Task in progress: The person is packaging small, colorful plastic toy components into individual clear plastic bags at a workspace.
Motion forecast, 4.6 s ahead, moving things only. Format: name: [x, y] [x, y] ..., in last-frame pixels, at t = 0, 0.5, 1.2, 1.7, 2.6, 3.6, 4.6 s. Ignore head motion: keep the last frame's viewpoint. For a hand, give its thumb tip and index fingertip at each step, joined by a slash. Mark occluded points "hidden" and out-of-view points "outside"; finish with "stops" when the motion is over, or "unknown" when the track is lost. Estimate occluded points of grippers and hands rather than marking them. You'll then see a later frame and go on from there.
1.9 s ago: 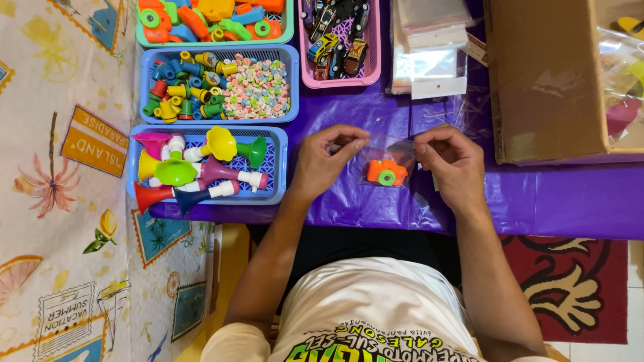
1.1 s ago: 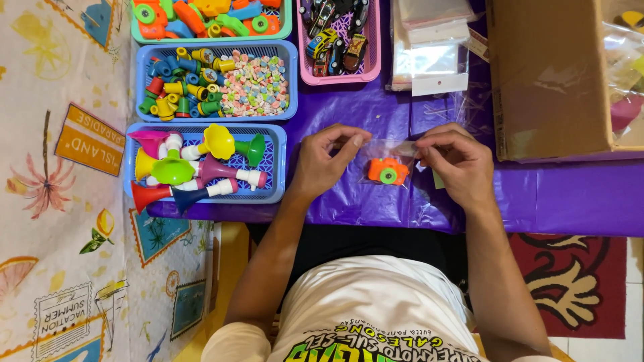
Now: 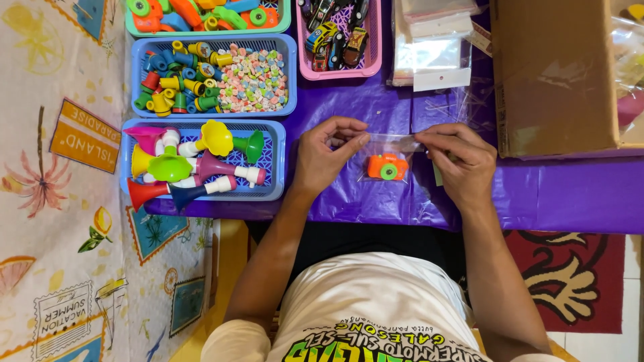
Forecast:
orange toy camera in a clear bag: [387, 164] [388, 165] [390, 167] [388, 168] [385, 163] [415, 159] [388, 177]
left hand: [368, 137]/[364, 125] [368, 138]/[365, 124] [385, 155]/[378, 128] [384, 152]/[381, 141] [383, 153]/[379, 144] [360, 133]/[358, 132] [382, 155]/[385, 150]
right hand: [425, 137]/[419, 134] [438, 134]/[428, 116] [400, 154]/[408, 131] [405, 151]/[407, 143] [402, 156]/[406, 130] [441, 139]/[444, 120] [394, 158]/[399, 137]

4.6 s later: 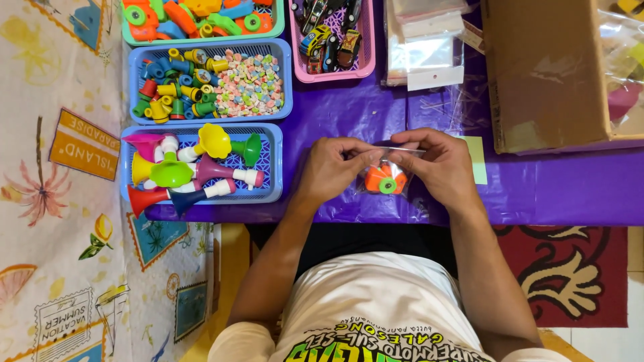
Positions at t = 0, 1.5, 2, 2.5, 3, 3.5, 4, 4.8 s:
orange toy camera in a clear bag: [385, 176] [373, 179] [372, 179] [375, 174] [380, 176] [378, 173] [381, 178] [392, 185]
left hand: [378, 155]/[381, 150] [375, 162]/[372, 157] [371, 162]/[369, 157] [372, 159]/[370, 155] [372, 160]/[371, 160] [367, 158]/[368, 157] [374, 164]/[373, 159] [375, 161]/[377, 128]
right hand: [390, 158]/[394, 136] [388, 163]/[395, 147] [384, 163]/[388, 145] [386, 165]/[394, 138] [395, 161]/[396, 142] [385, 172]/[391, 133] [382, 164]/[385, 151] [404, 169]/[401, 164]

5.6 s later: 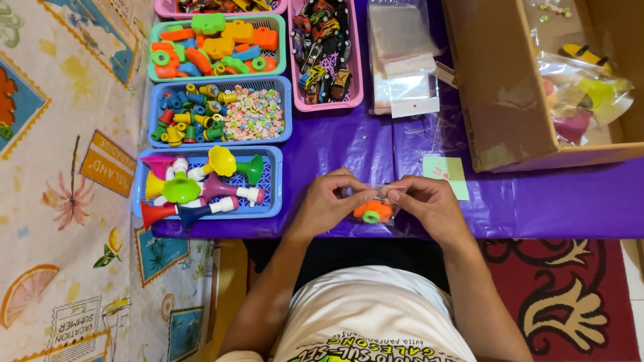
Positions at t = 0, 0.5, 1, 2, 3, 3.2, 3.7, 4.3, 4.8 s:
orange toy camera in a clear bag: [373, 209] [379, 198] [399, 189] hidden hidden hidden hidden hidden hidden
clear plastic bag with white header: [413, 87] [413, 87] [413, 87] [413, 87] [411, 86] [406, 87] [406, 87] [410, 87] [422, 124]
left hand: [374, 197]/[372, 190] [370, 178]/[373, 178] [391, 185]/[389, 174] [364, 171]/[359, 140] [361, 177]/[358, 147] [361, 176]/[358, 146] [364, 173]/[360, 146] [407, 76]/[408, 43] [410, 51]/[417, 49]
right hand: [388, 195]/[383, 191] [391, 204]/[388, 187] [408, 193]/[410, 182] [603, 92]/[586, 96] [412, 122]/[417, 92] [421, 104]/[418, 99] [419, 96]/[422, 94] [420, 101]/[420, 105] [438, 145]/[447, 153]

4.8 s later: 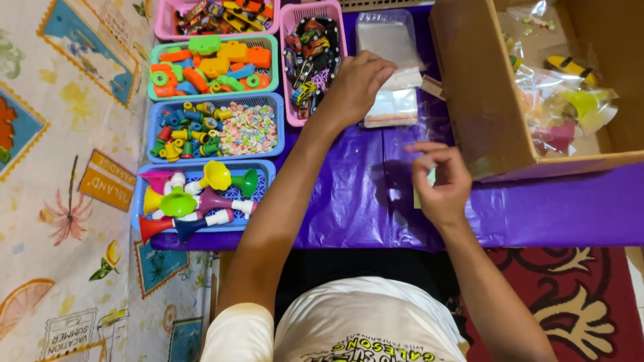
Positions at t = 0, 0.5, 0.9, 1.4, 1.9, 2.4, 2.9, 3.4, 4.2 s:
clear plastic bag with white header: [404, 139] [393, 156] [372, 166] [371, 166] [368, 155] [356, 177] [369, 179] [359, 180] [366, 200]
left hand: [389, 70]/[397, 67] [356, 155]/[355, 128] [339, 167]/[332, 137] [331, 165]/[326, 141] [344, 182]/[351, 178] [367, 217]/[363, 192] [364, 204]/[357, 190] [347, 197]/[342, 185] [356, 197]/[352, 190]
right hand: [419, 159]/[427, 168] [425, 156]/[428, 152] [406, 168]/[413, 158] [403, 167]/[410, 151] [406, 183]/[385, 183] [374, 187]/[376, 181] [371, 210]/[366, 178] [356, 207]/[364, 187] [375, 191]/[382, 183]

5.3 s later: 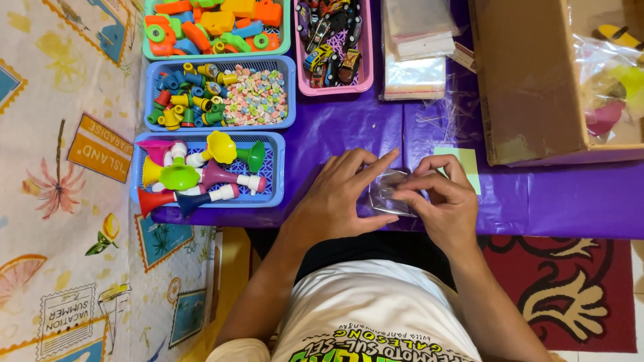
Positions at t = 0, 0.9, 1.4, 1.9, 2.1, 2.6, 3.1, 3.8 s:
clear plastic bag with white header: [390, 193] [379, 195] [372, 196] [369, 197] [370, 195] [372, 202] [375, 193] [367, 201]
left hand: [393, 222]/[397, 151] [386, 228]/[391, 165] [383, 226]/[388, 166] [383, 222]/[391, 170] [385, 220]/[392, 167] [380, 246]/[399, 170] [372, 217]/[389, 185] [360, 216]/[382, 191]
right hand: [394, 192]/[404, 183] [395, 210]/[396, 199] [389, 214]/[390, 205] [385, 210]/[385, 203] [388, 201]/[380, 197] [385, 208]/[384, 205] [382, 210]/[376, 202] [389, 217]/[366, 205]

